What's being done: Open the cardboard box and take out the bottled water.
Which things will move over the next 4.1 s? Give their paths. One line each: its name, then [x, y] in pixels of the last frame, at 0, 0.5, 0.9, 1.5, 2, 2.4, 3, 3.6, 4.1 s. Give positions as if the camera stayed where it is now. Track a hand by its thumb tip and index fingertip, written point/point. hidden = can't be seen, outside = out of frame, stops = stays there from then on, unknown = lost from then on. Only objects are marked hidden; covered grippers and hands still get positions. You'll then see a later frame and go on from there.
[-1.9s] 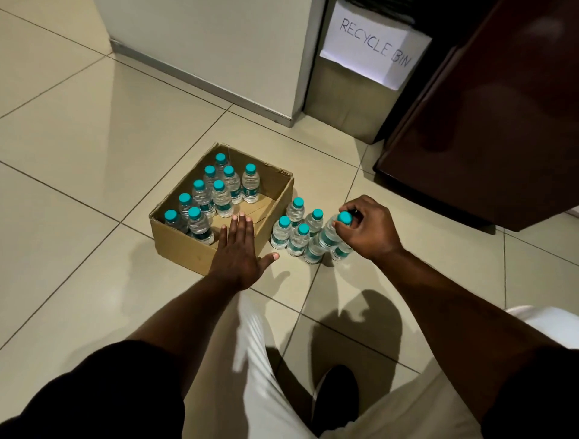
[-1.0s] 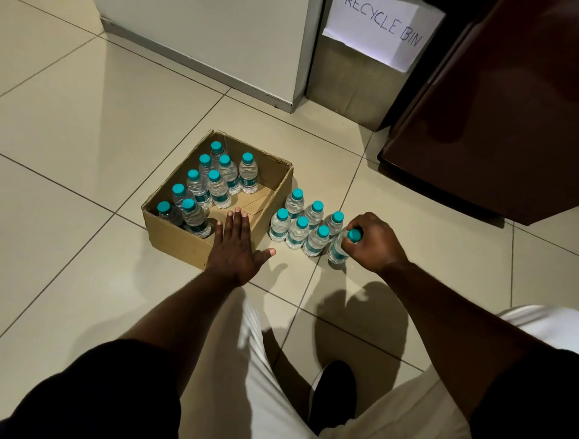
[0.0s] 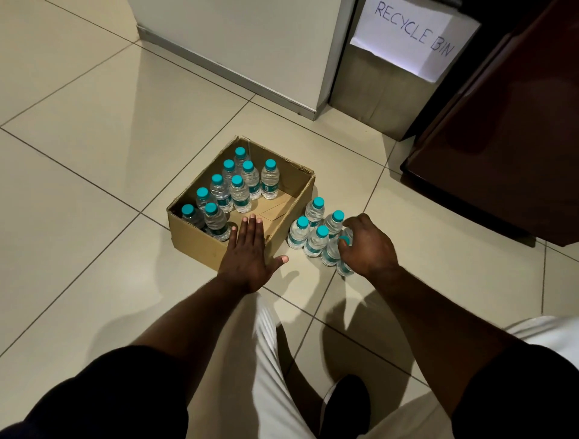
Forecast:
small water bottle with teal cap: [241, 195] [241, 195] [241, 195] [252, 206] [286, 203] [292, 242] [289, 251] stops
left hand: [286, 253]/[258, 218] [247, 235]/[212, 199] [246, 234]/[212, 200] [248, 236]/[213, 200] [271, 246]/[238, 209] [260, 248]/[233, 217] [261, 249]/[235, 215] stops
right hand: [339, 241]/[346, 222] [259, 211]/[258, 187] [242, 198]/[230, 171] [251, 199]/[249, 181] [287, 192]/[286, 176] [287, 238]/[289, 225] [289, 248]/[290, 236] [276, 209]/[277, 192] [273, 185]/[267, 161]

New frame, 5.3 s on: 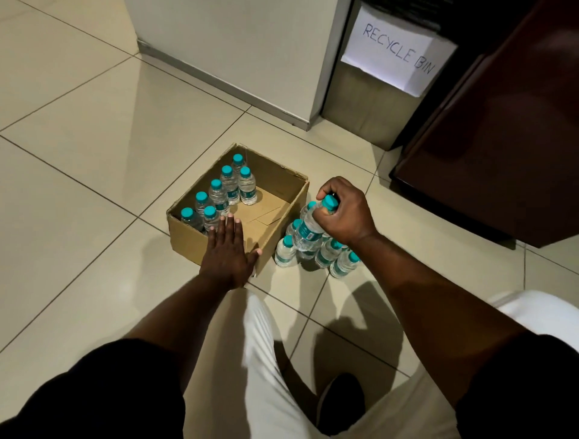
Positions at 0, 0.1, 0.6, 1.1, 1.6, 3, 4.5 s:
small water bottle with teal cap: [314, 224] [314, 239] [304, 260] stops
small water bottle with teal cap: [211, 219] [211, 219] [211, 219] [211, 219] [211, 219] [249, 205] [319, 268]
left hand: [260, 246]/[236, 219] [260, 245]/[239, 218] [259, 246]/[240, 222] [259, 246]/[239, 221] [231, 237]/[196, 208] [257, 242]/[225, 209] [281, 257]/[254, 225]
right hand: [315, 215]/[322, 203] [316, 227]/[322, 215] [304, 261]/[306, 247] [302, 254]/[304, 238] [250, 232]/[249, 214] [252, 201]/[255, 183] [318, 265]/[321, 254]

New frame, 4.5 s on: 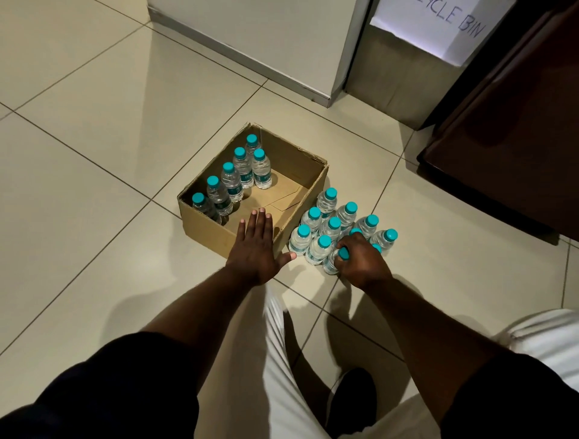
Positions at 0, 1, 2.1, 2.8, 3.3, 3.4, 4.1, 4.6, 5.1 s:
small water bottle with teal cap: [261, 169] [261, 169] [273, 179] [386, 227] [368, 274] [364, 275] [354, 278] hidden hidden
left hand: [295, 249]/[267, 213] [267, 228]/[238, 195] [269, 234]/[237, 198] [281, 240]/[251, 201] [287, 242]/[257, 206] [285, 242]/[254, 206] [283, 242]/[251, 209] [250, 235]/[215, 202] [227, 226]/[184, 197]
right hand: [335, 258]/[339, 246] [263, 187]/[265, 162] [279, 182]/[282, 164] [384, 211]/[397, 201] [365, 271]/[374, 254] [361, 272]/[368, 255] [350, 264]/[354, 245] [293, 235]/[293, 213] [220, 214]/[213, 192]

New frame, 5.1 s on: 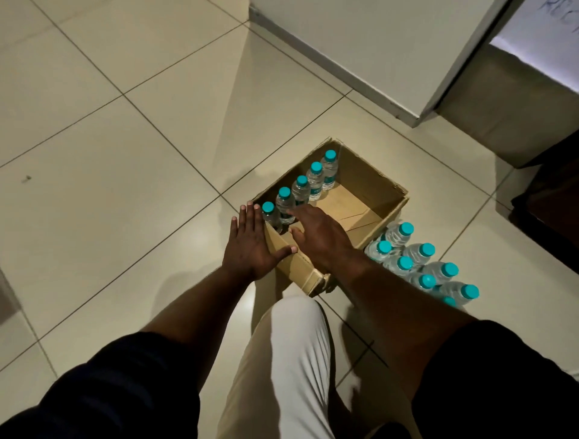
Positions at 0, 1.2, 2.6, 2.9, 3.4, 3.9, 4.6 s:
small water bottle with teal cap: [271, 216] [317, 220] [341, 284] stops
small water bottle with teal cap: [286, 205] [286, 205] [286, 205] [286, 205] [286, 205] [286, 214] [354, 230]
left hand: [294, 245]/[257, 205] [326, 269]/[292, 218] [328, 294]/[303, 242] [320, 273]/[290, 227] [299, 248]/[267, 212] [298, 248]/[267, 212] [335, 275]/[304, 227]
right hand: [290, 230]/[287, 207] [319, 219]/[322, 195] [344, 283]/[349, 265] [335, 262]/[341, 242] [291, 224]/[291, 195] [296, 226]/[287, 204] [352, 231]/[360, 212]

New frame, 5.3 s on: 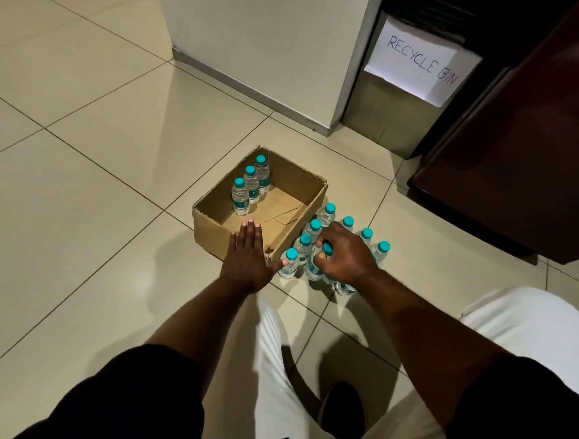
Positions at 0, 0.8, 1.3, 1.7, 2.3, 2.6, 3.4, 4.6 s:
small water bottle with teal cap: [318, 262] [302, 274] stops
small water bottle with teal cap: [241, 196] [241, 196] [241, 196] [241, 196] [241, 202] [246, 209] [326, 229] [322, 285]
left hand: [286, 257]/[258, 223] [278, 259]/[254, 224] [270, 251]/[241, 220] [251, 232]/[222, 207] [249, 234]/[221, 208] [249, 236]/[221, 210] [292, 269]/[276, 239] [288, 263]/[274, 234]
right hand: [315, 258]/[319, 245] [304, 271]/[305, 256] [287, 253]/[291, 232] [253, 222]/[253, 201] [246, 209]/[235, 186] [251, 214]/[245, 192] [325, 219]/[329, 210] [323, 283]/[322, 266]

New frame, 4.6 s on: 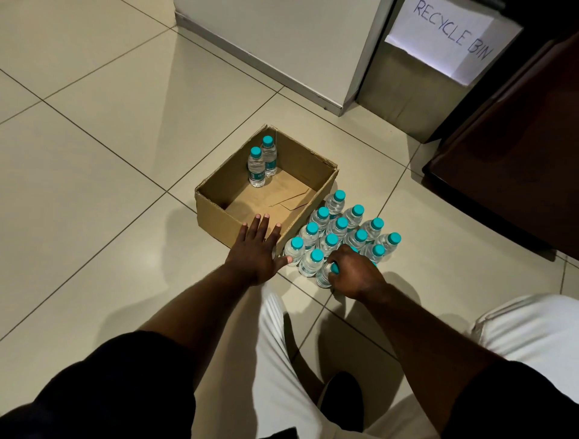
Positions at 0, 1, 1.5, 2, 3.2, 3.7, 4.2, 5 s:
small water bottle with teal cap: [257, 167] [257, 167] [257, 167] [262, 185] [373, 275] [348, 288] stops
left hand: [293, 254]/[279, 221] [258, 218]/[239, 190] [257, 216]/[240, 191] [257, 216]/[241, 191] [317, 260]/[298, 223] [313, 262]/[296, 225] [312, 263]/[295, 225] [274, 227]/[256, 194]
right hand: [328, 274]/[329, 256] [258, 191]/[261, 163] [252, 170]/[250, 145] [260, 180]/[259, 165] [377, 277]/[379, 262] [351, 291]/[351, 277] [343, 279]/[351, 257] [286, 208]/[295, 176]

